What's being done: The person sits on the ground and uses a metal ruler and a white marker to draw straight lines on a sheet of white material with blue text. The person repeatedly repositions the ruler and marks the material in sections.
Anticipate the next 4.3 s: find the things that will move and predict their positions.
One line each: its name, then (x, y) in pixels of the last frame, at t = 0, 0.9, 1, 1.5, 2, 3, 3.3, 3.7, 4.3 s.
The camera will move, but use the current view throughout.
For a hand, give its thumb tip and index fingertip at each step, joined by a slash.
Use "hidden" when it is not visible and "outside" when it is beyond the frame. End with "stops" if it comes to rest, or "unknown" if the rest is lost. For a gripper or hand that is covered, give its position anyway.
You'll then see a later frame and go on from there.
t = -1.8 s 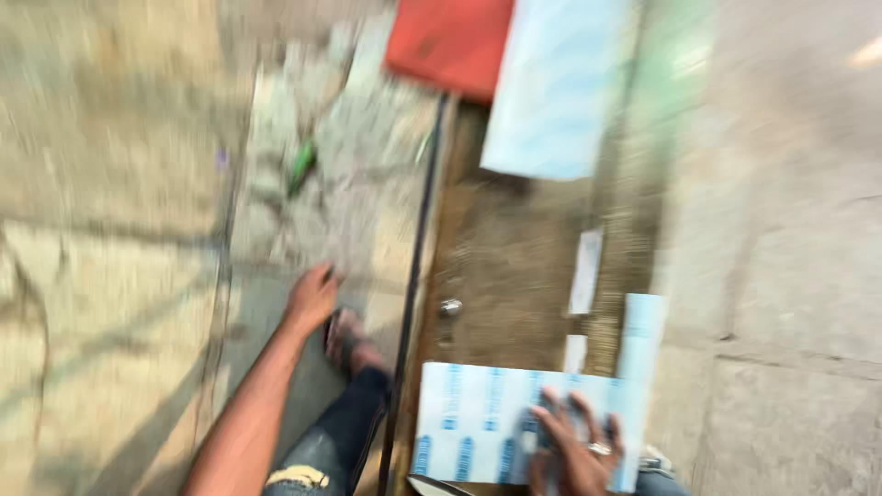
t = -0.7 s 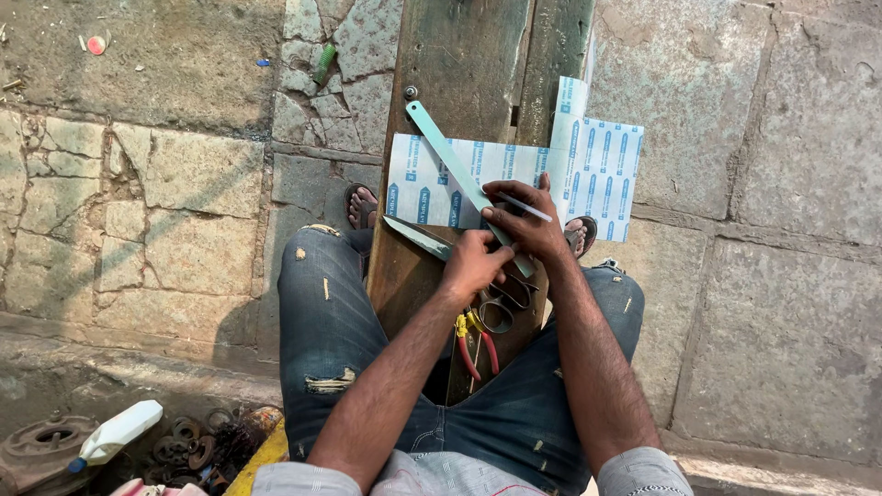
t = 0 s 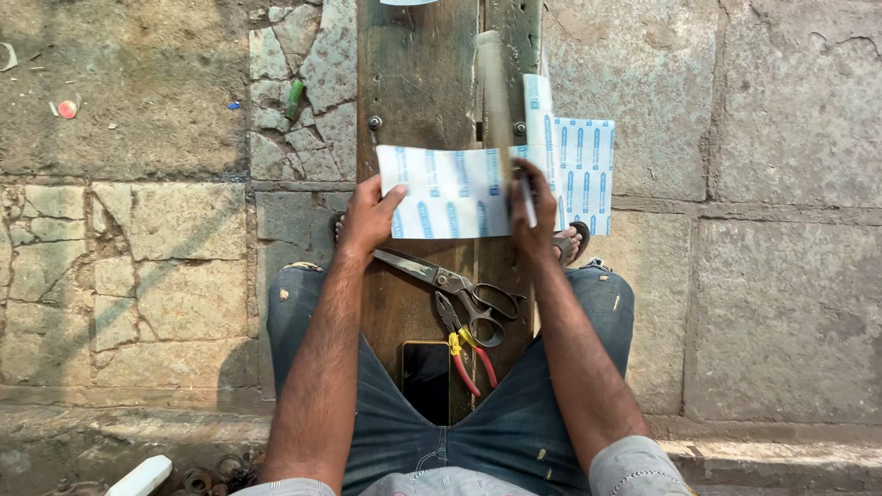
white sheet with blue text: (489, 186) (527, 91) (459, 88) (447, 117) (471, 107) (460, 81) (478, 140) stops
metal ruler: (498, 117) (555, 63) (565, 53) outside (558, 204) (464, 131) (454, 111) (477, 95) (460, 135)
white marker pen: (528, 200) hidden hidden hidden (589, 147) (493, 183) (488, 156) (463, 167) (479, 207)
left hand: (402, 188)/(401, 188) (381, 208)/(399, 185) (306, 249)/(295, 209) (413, 386)/(417, 379) (436, 387)/(433, 369) (441, 279)/(427, 284) (435, 232)/(440, 189) (435, 218)/(446, 174) (455, 192)/(444, 157)
right hand: (519, 178)/(520, 160) (686, 30)/(647, 20) outside (564, 27)/outside (531, 169)/(539, 167) (482, 180)/(495, 147) (480, 157)/(487, 119) (465, 156)/(483, 137) (459, 201)/(478, 178)

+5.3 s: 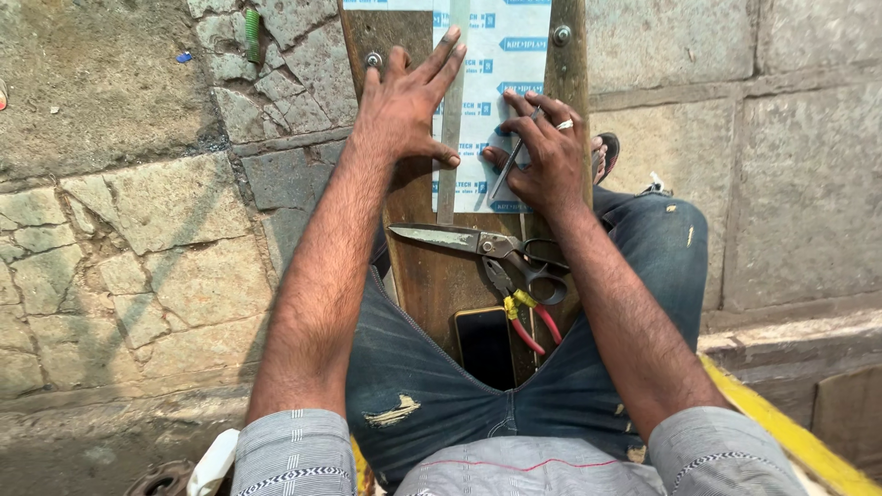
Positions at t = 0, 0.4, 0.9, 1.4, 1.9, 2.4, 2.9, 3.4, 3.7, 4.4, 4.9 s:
metal ruler: (452, 107) (461, 116) (459, 119) (460, 124) stops
white marker pen: (510, 161) (513, 162) (503, 189) stops
right hand: (486, 152)/(508, 130) (490, 150)/(514, 130) (468, 219)/(499, 136) stops

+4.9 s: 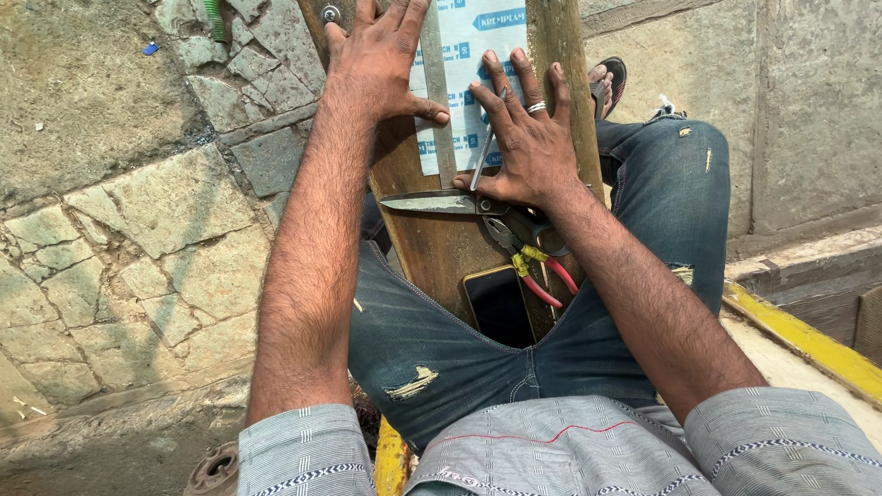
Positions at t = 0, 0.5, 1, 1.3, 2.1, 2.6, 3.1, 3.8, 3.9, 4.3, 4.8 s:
metal ruler: (436, 83) (435, 82) (435, 79) (435, 71) (437, 74) (431, 62) stops
white marker pen: (485, 146) (485, 146) (484, 147) (487, 144) (488, 144) (485, 152) outside outside outside (479, 5) (489, 190)
left hand: (444, 124)/outside (443, 124)/outside (442, 125)/outside (442, 126)/outside (442, 134)/outside (445, 146)/outside (436, 155)/(423, 4) (441, 159)/(423, 8) (441, 159)/(423, 9) (440, 160)/(425, 12) (441, 152)/(423, 4)
right hand: (454, 183)/(476, 85) (455, 186)/(476, 85) (455, 186)/(477, 86) (455, 187)/(475, 86) (455, 188)/(476, 86) (456, 188)/(476, 87) outside outside outside outside (466, 170)/(465, 168)

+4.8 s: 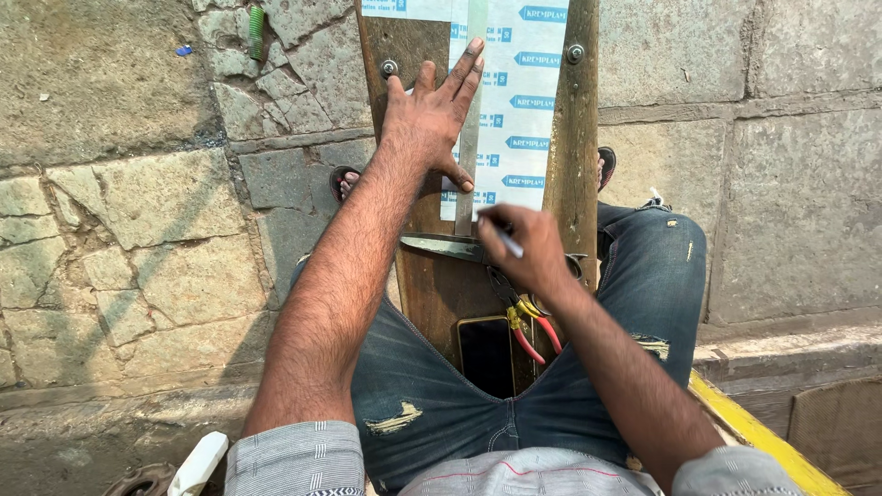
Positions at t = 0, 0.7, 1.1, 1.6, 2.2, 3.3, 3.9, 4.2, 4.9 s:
white sheet with blue text: (503, 62) (503, 62) (503, 62) (503, 62) (503, 62) (503, 62) (548, 23) (532, 32) (543, 94)
metal ruler: (471, 113) (475, 108) (473, 108) (474, 107) (447, 114) (434, 111) (389, 134) (357, 153) (494, 333)
white marker pen: (503, 237) (526, 81) (526, 42) (529, 56) (545, 167) (613, 15) (600, 16) (605, 3) (613, 99)
left hand: (463, 195)/(475, 67) (463, 196)/(477, 69) (463, 197)/(476, 69) (464, 198)/(477, 70) (449, 201)/(444, 97) (419, 192)/(379, 159) (390, 234)/(395, 243) (382, 262)/(393, 260) (431, 360)/(415, 359)
right hand: (487, 216)/(484, 214) (507, 63)/(502, 72) (509, 24)/(504, 32) (508, 43)/(502, 49) (523, 172)/(525, 139) (587, 3)/(603, 3) (573, 12)/outside (589, 3)/outside (584, 89)/(599, 76)

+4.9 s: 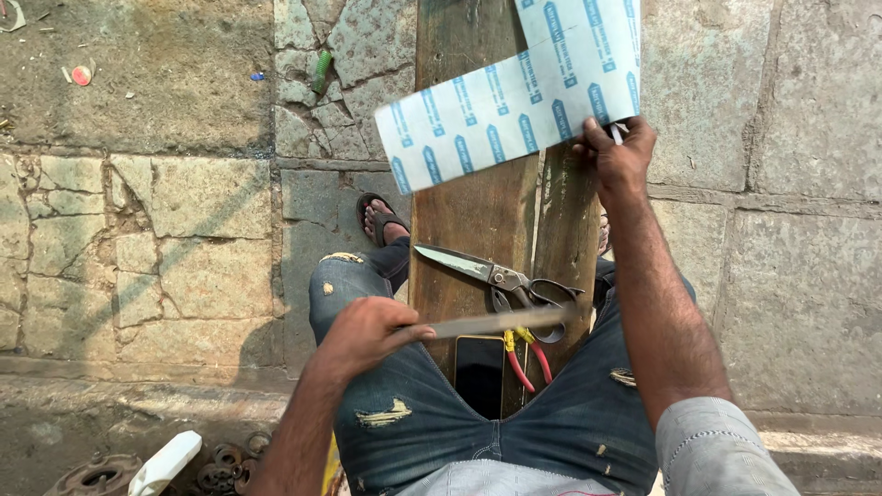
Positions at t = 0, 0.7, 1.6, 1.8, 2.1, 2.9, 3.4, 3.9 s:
white sheet with blue text: (558, 96) (579, 161) (534, 172) (527, 160) stops
white marker pen: (616, 134) (634, 231) (549, 174) (544, 174) (543, 171) (544, 170) (556, 171) (478, 194)
small beige template piece: hidden hidden hidden (408, 185) (436, 164) (440, 169) (442, 173) (446, 173)
left hand: (429, 335)/(413, 336) (447, 309)/(429, 284) (454, 221)/(460, 193) (416, 197)/(426, 163) (438, 170)/(431, 139) (445, 186)/(449, 174) (451, 186)/(449, 166) (446, 184)/(447, 163)
right hand: (592, 122)/(605, 115) (608, 211)/(621, 209) (508, 195)/(539, 159) (509, 193)/(535, 157) (510, 188)/(536, 156) (509, 181)/(535, 152) (517, 188)/(540, 160) (456, 188)/(461, 173)

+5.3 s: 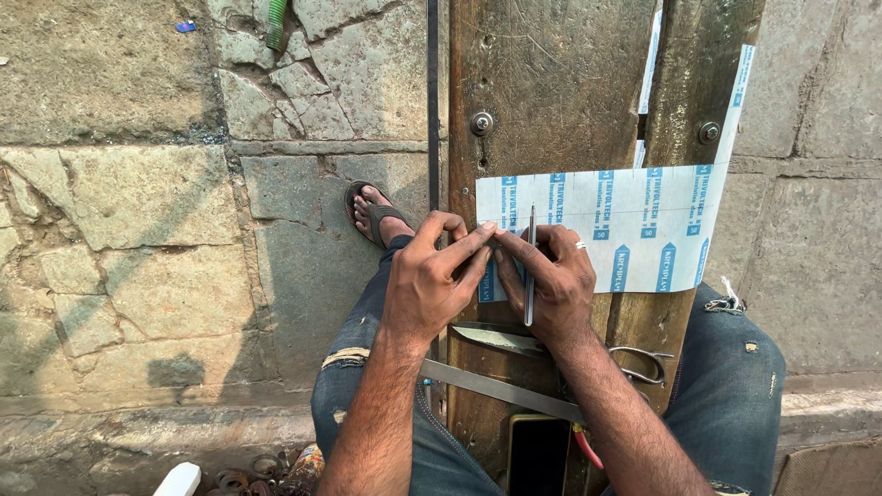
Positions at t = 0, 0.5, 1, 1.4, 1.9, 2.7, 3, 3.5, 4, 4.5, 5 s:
white sheet with blue text: (613, 223) (613, 223) (613, 223) (613, 223) (613, 223) (613, 223) (613, 223) (621, 224) (640, 208) (637, 180) (640, 181)
white marker pen: (531, 267) (531, 266) (529, 267) (570, 273) (524, 319) (517, 314) (526, 313) (647, 265) (553, 268) (630, 259) (634, 265)
small beige template piece: hidden hidden hidden (488, 238) (484, 239) (483, 238) (484, 240) (484, 235) (396, 241) (356, 243) (555, 235)
left hand: (487, 255)/(492, 225) (487, 252)/(493, 223) (487, 254)/(492, 224) (488, 250)/(492, 223) (487, 251)/(489, 224) (486, 252)/(488, 223) (487, 252)/(489, 223) (488, 254)/(485, 229) (406, 253)/(396, 224) (359, 256)/(347, 234) (551, 250)/(545, 224)
right hand: (500, 254)/(501, 232) (498, 253)/(500, 230) (498, 254)/(499, 232) (548, 251)/(539, 228) (490, 277)/(509, 284) (485, 276)/(501, 285) (495, 269)/(507, 281) (608, 248)/(637, 204) (518, 278)/(532, 225) (584, 252)/(608, 223) (588, 249)/(618, 224)

